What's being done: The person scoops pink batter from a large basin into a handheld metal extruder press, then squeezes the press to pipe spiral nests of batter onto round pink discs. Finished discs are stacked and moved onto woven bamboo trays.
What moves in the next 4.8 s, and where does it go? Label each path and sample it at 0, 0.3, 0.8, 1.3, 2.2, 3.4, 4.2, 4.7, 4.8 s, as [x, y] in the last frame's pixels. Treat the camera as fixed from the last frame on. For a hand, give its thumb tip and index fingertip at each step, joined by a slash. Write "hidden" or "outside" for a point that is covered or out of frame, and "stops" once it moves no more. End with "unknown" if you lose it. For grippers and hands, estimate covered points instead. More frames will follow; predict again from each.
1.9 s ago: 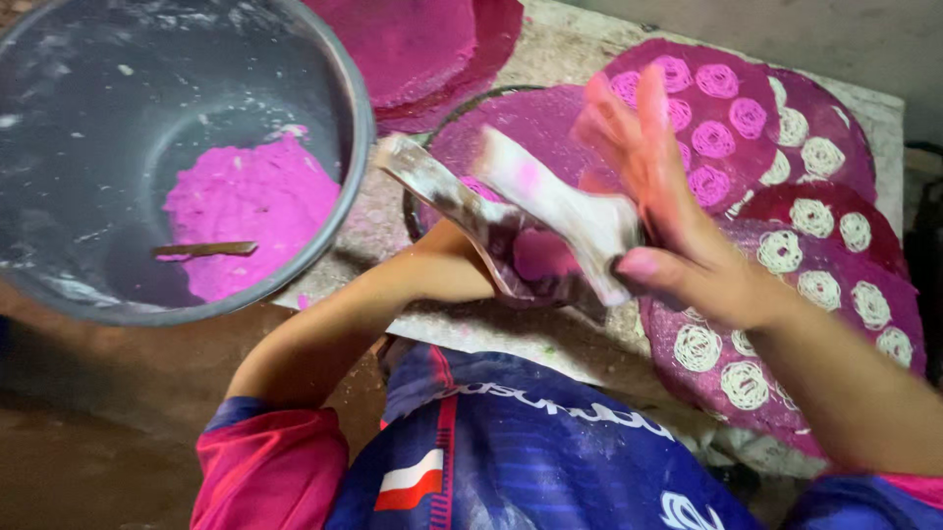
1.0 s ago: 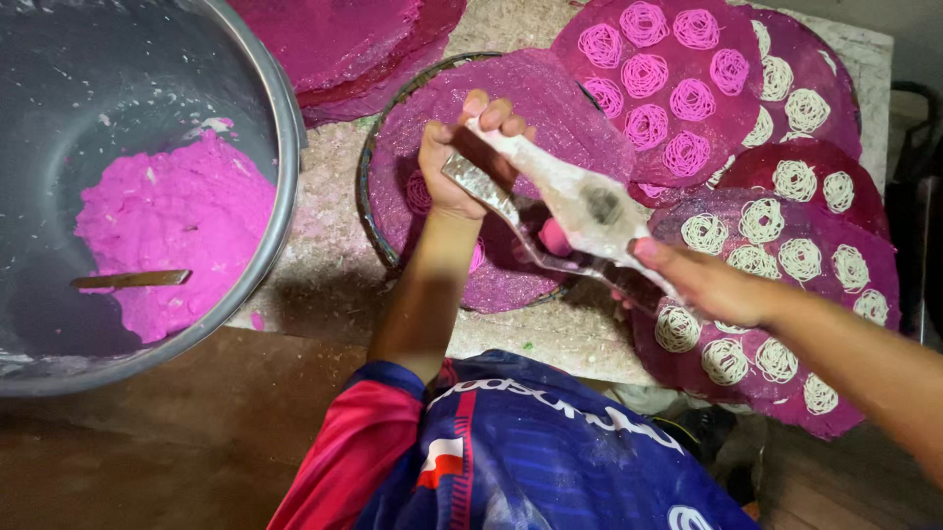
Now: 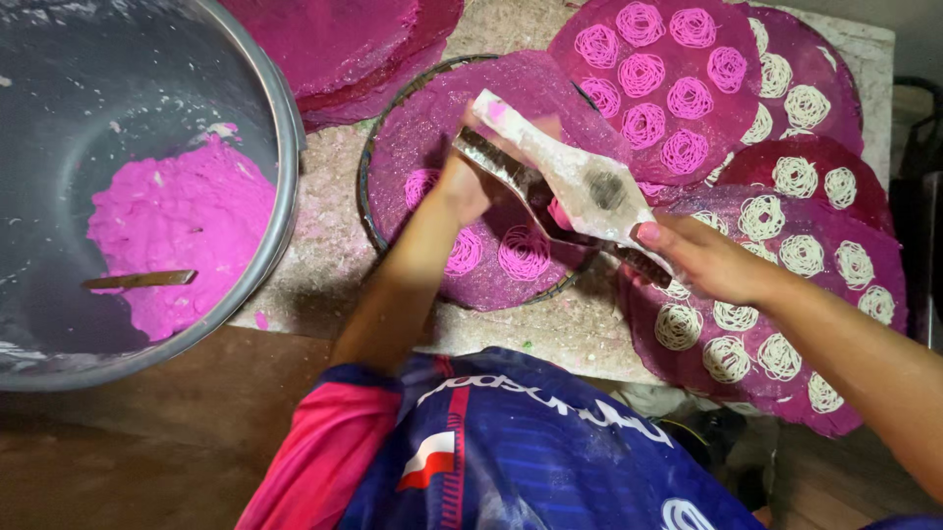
metal extruder press: [582, 194] [580, 187] [563, 206] [544, 151] [543, 138] [593, 179] [631, 154] [665, 156] [666, 160]
left hand: [471, 118]/[532, 136] [494, 187]/[496, 166] [399, 104]/[462, 92] [397, 78]/[432, 86] [456, 125]/[496, 142] [485, 87]/[505, 105] [533, 178]/[545, 158] [460, 170]/[474, 164] [460, 176]/[487, 167]
right hand: [645, 230]/[623, 248] [639, 225]/[616, 235] [629, 213]/[600, 257] [594, 171]/[605, 213] [596, 160]/[590, 180] [644, 202]/[644, 244] [679, 193]/[669, 215] [718, 212]/[673, 234] [714, 212]/[670, 236]

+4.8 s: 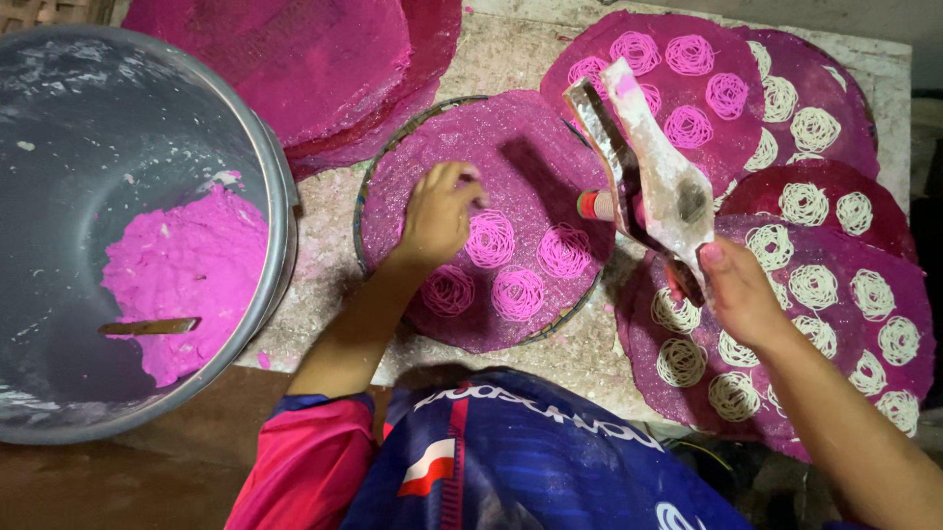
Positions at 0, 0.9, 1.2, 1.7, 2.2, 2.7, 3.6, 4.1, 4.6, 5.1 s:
metal extruder press: [663, 191] [592, 152] [599, 145] [605, 132] [617, 119] [413, 339] [154, 261] outside outside outside
flat wooden spatula: [150, 327] [150, 327] [150, 327] [150, 327] [150, 327] [150, 327] [150, 327] [150, 327] [160, 321] [211, 304]
left hand: [458, 210]/[484, 200] [472, 58]/[501, 93] [480, 60]/[509, 93] [488, 50]/[523, 70] [563, 125]/[559, 100] [472, 349]/[509, 304] [211, 299]/[228, 283] [42, 271]/outside [24, 294]/outside [29, 294]/outside
right hand: [713, 246]/[672, 267] [642, 179]/[645, 196] [645, 168]/[658, 194] [652, 159]/[666, 180] [656, 158]/[668, 172] [535, 379]/[526, 248] [166, 174]/[67, 156] [63, 287]/[51, 259] [213, 308]/[210, 288] [221, 257]/[235, 257]

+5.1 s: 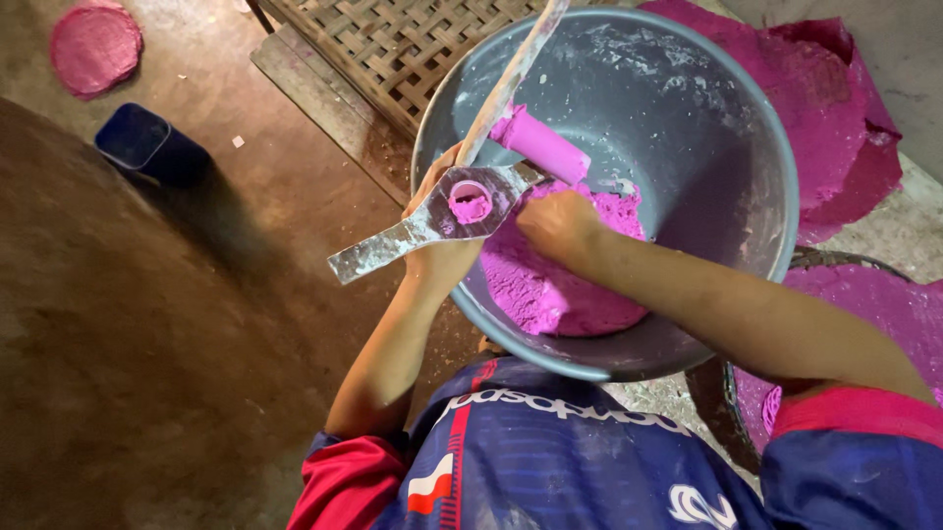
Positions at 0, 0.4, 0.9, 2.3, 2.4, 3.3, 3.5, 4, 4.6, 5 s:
metal extruder press: [467, 199] [469, 192] [536, 220] [552, 215] [545, 224] [493, 182] [471, 165] [430, 114] [743, 390] [872, 450]
flat wooden spatula: [548, 272] [577, 281] [667, 223] [597, 230] [591, 226] [532, 181] [533, 212] [504, 256] [522, 276] [522, 276]
left hand: [497, 194]/[475, 145] [492, 190]/[475, 145] [552, 230]/[556, 180] [561, 223]/[557, 149] [564, 248]/[579, 185] [521, 191]/[508, 137] [504, 186]/[468, 110] [454, 159]/[445, 132] [708, 414]/[718, 375] [841, 474]/[866, 451]
right hand: [540, 227]/[548, 234] [589, 289]/[565, 282] [687, 246]/[664, 224] [619, 241]/[608, 226] [606, 254]/[605, 251] [595, 237]/[576, 193] [585, 255]/[566, 216] [564, 281]/[543, 234] [879, 481]/[916, 452] outside

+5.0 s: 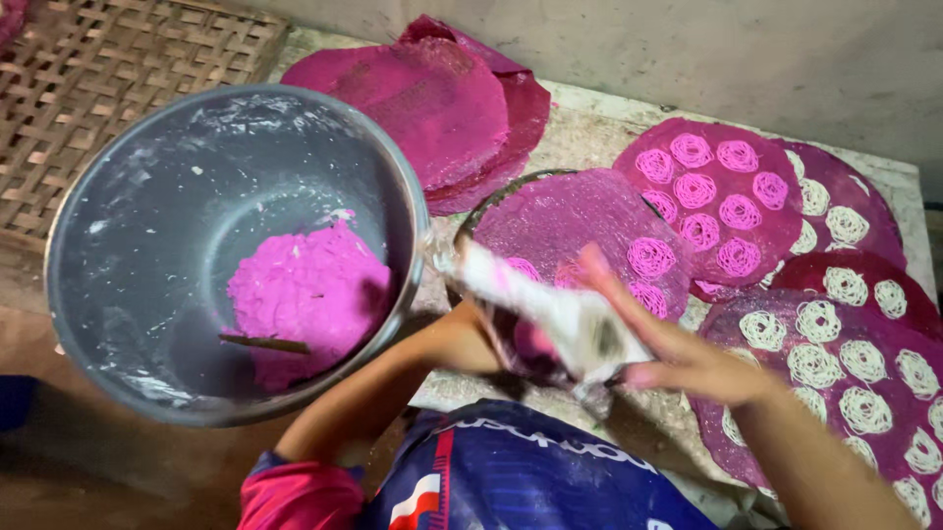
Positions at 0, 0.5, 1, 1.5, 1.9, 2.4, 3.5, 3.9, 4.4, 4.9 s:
metal extruder press: [560, 327] [714, 276] [630, 279] [595, 310] [557, 279] [561, 274] [589, 284] [589, 236] [595, 234] [606, 224]
round bamboo tray lined with pink mesh: [572, 265] [571, 278] [573, 293] [582, 283] stops
left hand: [550, 359]/[563, 329] [478, 212]/[474, 197] [483, 322]/[467, 291] [482, 216]/[525, 197] [458, 198]/[480, 188] [459, 193]/[483, 186] [466, 184]/[542, 165] [503, 154]/[526, 158] [508, 158]/[530, 162] [553, 197]/[566, 218]
right hand: [642, 360]/[618, 265] [720, 384]/[676, 320] [674, 361]/[638, 340] [667, 338]/[630, 368] [612, 301]/[598, 352] [616, 296]/[607, 347] [654, 306]/[624, 336] [637, 265]/[637, 313] [641, 260]/[642, 306] [648, 247]/[643, 258]

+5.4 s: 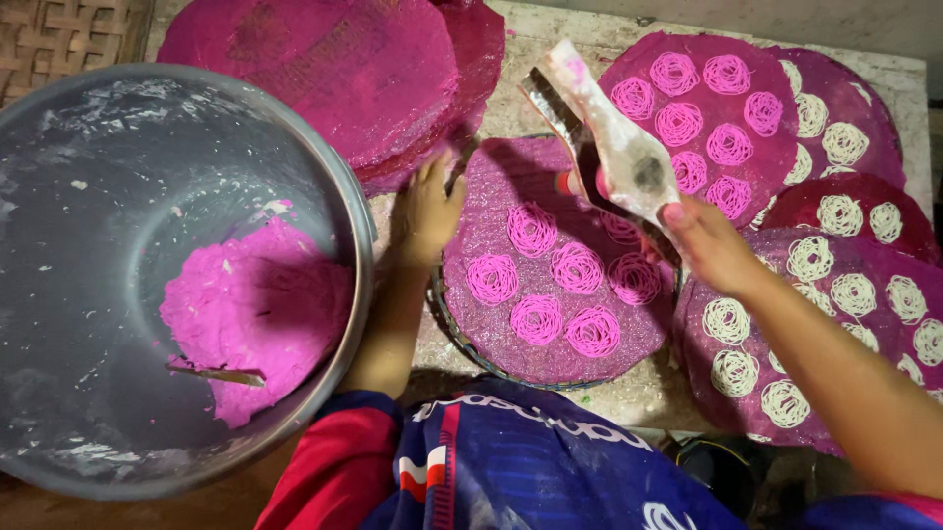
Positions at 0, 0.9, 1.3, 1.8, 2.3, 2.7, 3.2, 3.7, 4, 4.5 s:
metal extruder press: [619, 165] [628, 183] [609, 201] [548, 267] [528, 257] [531, 250] [525, 232] [576, 330] [583, 317] [584, 319]
round bamboo tray lined with pink mesh: [557, 262] [567, 275] [570, 276] [569, 291] stops
left hand: [468, 181]/[468, 154] [469, 309]/[452, 280] [485, 312]/[438, 274] [391, 197]/[446, 208] [400, 196]/[437, 203] [407, 192]/[443, 201] [445, 222]/[489, 224] [437, 227]/[497, 232] [477, 217]/[499, 249] [483, 221]/[500, 249]
right hand: [673, 206]/[645, 228] [693, 232]/[645, 243] [673, 235]/[633, 249] [607, 270]/[608, 323] [579, 274]/[589, 294] [581, 269]/[605, 291] [579, 260]/[575, 270] [642, 337]/[625, 383] [642, 349]/[633, 350] [634, 351]/[633, 369]

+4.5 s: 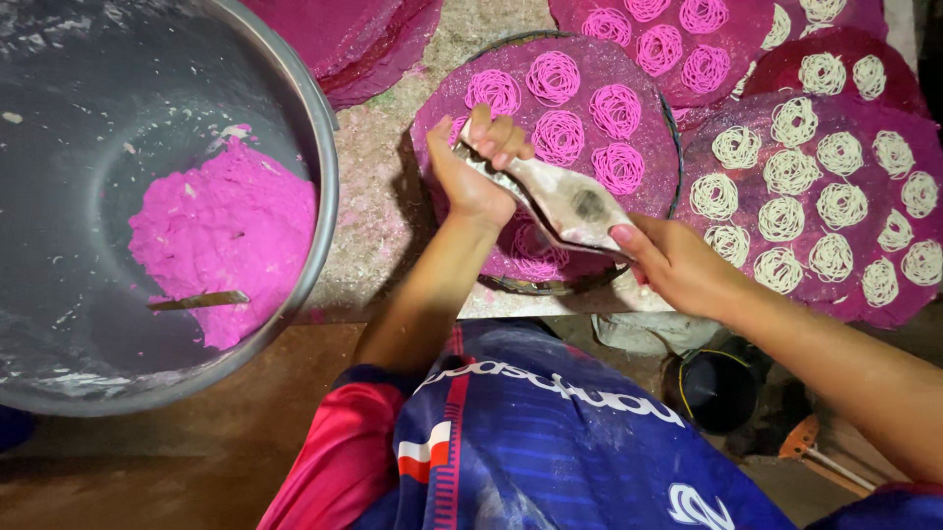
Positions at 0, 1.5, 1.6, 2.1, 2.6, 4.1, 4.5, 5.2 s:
metal extruder press: [567, 206] [644, 173] [645, 175] [662, 181] [664, 184] [847, 189] [829, 212] [769, 129]
plain pink mesh disc: [332, 26] [332, 26] [332, 26] [332, 26] [332, 26] outside [577, 88] [560, 162]
left hand: [451, 117]/[474, 146] [507, 263]/[523, 227] [505, 259]/[520, 223] [510, 261]/[531, 225] [504, 258]/[518, 224] outside [430, 72]/[405, 15] [455, 182]/[424, 113]
right hand: [620, 227]/[623, 254] [693, 233]/[642, 238] [695, 238]/[646, 243] [705, 244]/[651, 253] [707, 249]/[652, 256] [810, 257]/[760, 211] [793, 276]/[748, 237] [733, 223]/[684, 215]

